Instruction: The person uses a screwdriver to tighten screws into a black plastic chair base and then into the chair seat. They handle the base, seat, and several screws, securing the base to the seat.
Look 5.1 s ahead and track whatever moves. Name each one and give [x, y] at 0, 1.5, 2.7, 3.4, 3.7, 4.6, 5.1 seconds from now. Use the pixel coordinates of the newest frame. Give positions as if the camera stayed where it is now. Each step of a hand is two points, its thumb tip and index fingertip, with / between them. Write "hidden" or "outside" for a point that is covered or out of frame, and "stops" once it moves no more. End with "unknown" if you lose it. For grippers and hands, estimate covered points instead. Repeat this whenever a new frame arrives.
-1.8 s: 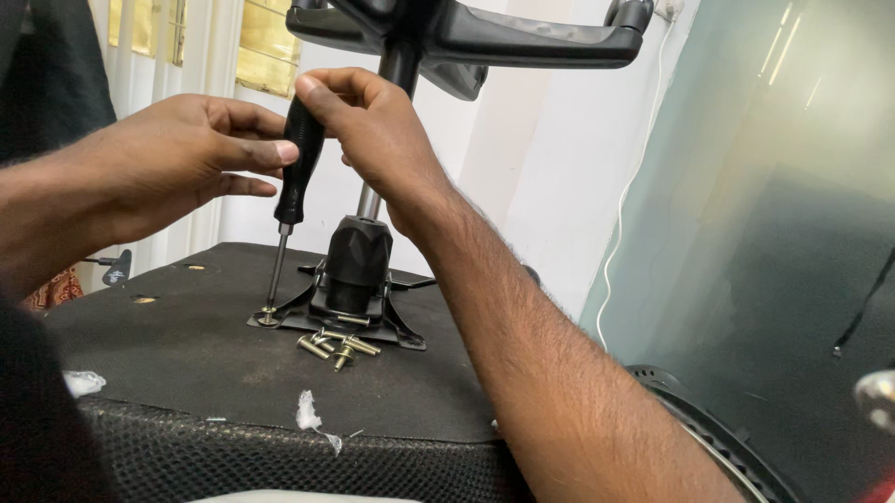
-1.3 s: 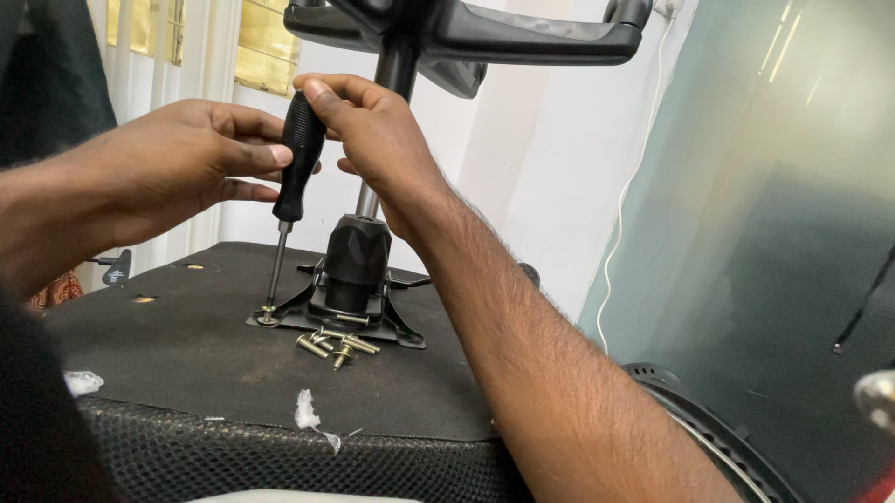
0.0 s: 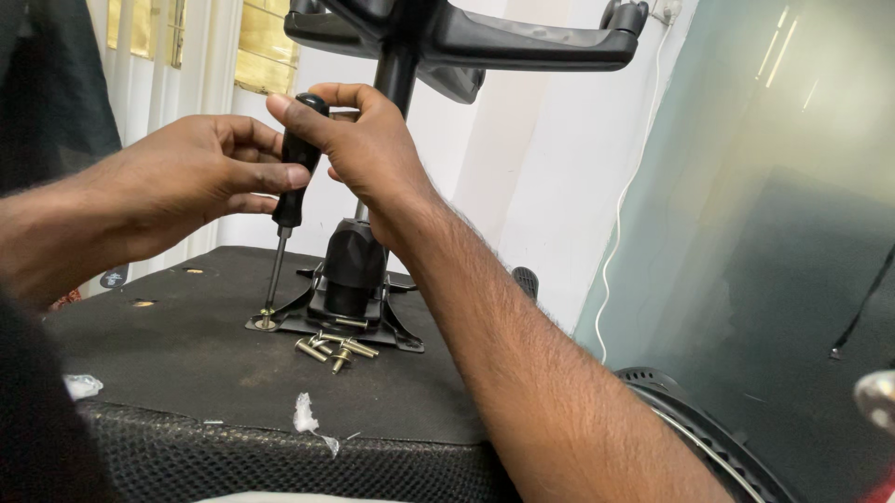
left hand: [301, 170]/[291, 169] [299, 191]/[301, 192] [289, 192]/[290, 180] [294, 191]/[295, 191] [304, 207]/[281, 200] [292, 192]/[302, 198] [294, 192]/[303, 194]
right hand: [287, 104]/[324, 102] [301, 104]/[299, 81] [308, 103]/[309, 82] [289, 114]/[291, 81] [275, 124]/[279, 82] [297, 109]/[297, 75] [287, 117]/[287, 71]

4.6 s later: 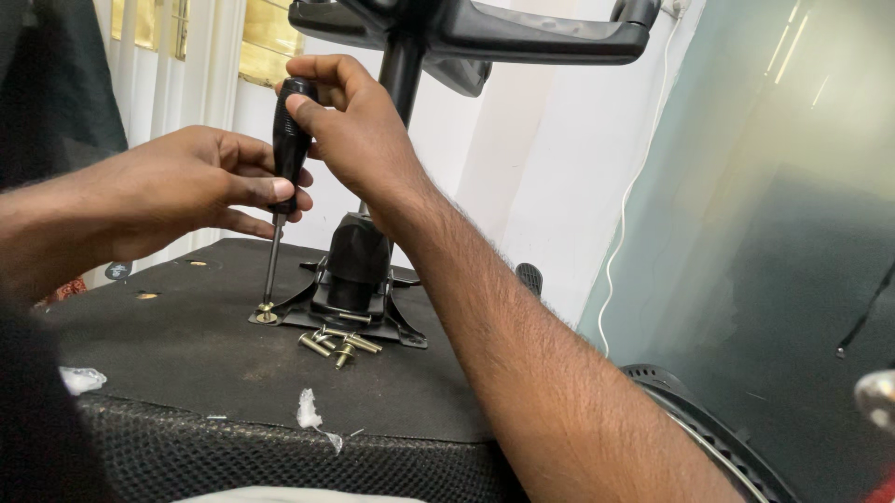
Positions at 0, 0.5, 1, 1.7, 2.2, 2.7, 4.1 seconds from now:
left hand: [291, 182]/[300, 189] [293, 182]/[302, 184] [301, 185]/[303, 194] [285, 187]/[294, 200] [298, 187]/[307, 197] [301, 191]/[313, 195] [294, 207]/[274, 205]
right hand: [295, 97]/[295, 63] [285, 105]/[285, 58] [285, 106]/[287, 66] [282, 107]/[285, 61] [278, 107]/[279, 57] [286, 103]/[285, 68] [266, 105]/[285, 72]

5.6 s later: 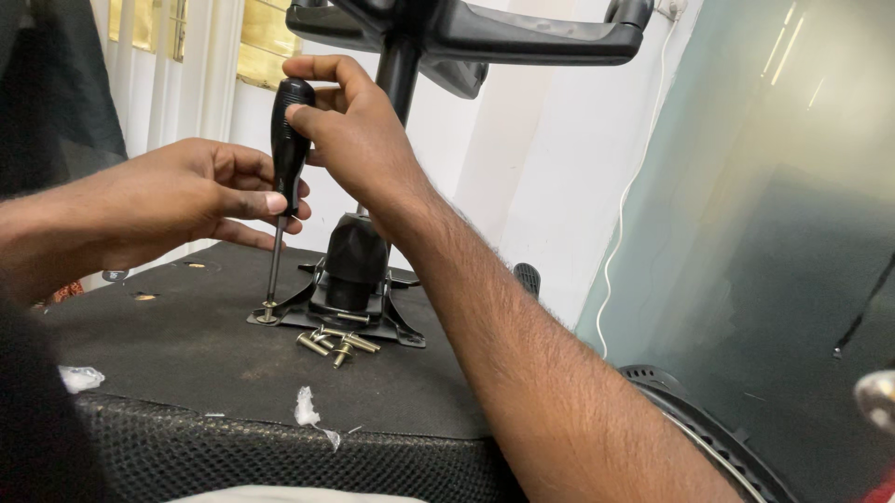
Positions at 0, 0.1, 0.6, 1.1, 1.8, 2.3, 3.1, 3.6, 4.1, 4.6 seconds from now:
black-handled screwdriver: [285, 190] [285, 190] [282, 191] [282, 190] [277, 201] [297, 185] [402, 197] [429, 234] stops
brass screw with washer: [268, 310] [267, 310] [264, 311] [265, 310] [264, 310] [264, 310] [258, 316] [274, 298] [292, 313] [308, 339]
left hand: [291, 195]/[297, 207] [294, 198]/[292, 210] [289, 198]/[287, 211] [289, 200]/[301, 204] [282, 198]/[287, 212] [277, 296]/[272, 282] [252, 327]/[266, 319] [269, 318]/[262, 302] [293, 346]/[294, 323] [313, 320]/[310, 324]
right hand: [292, 108]/[293, 65] [280, 104]/[294, 71] [286, 108]/[292, 63] [287, 113]/[284, 66] [276, 130]/[270, 85] [308, 107]/[313, 64] [439, 134]/[447, 98] [470, 181]/[479, 143] [483, 184]/[493, 148] [477, 187]/[495, 151]

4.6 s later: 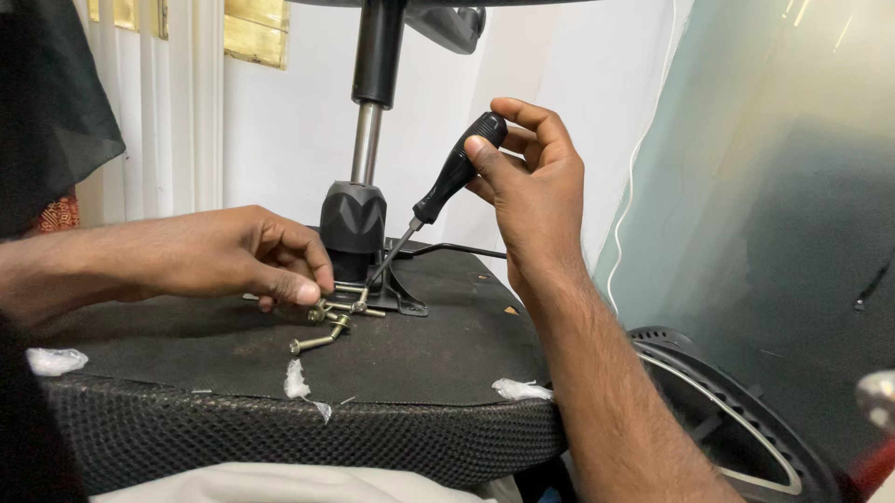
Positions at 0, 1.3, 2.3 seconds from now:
black-handled screwdriver: [438, 197] [490, 167] [519, 193]
brass screw: [350, 288] [411, 303] hidden
left hand: [321, 294]/[319, 298] [371, 307]/[391, 282] [392, 325]/[404, 304]
right hand: [480, 147]/[497, 108] [559, 109]/[583, 69] [576, 141]/[601, 107]

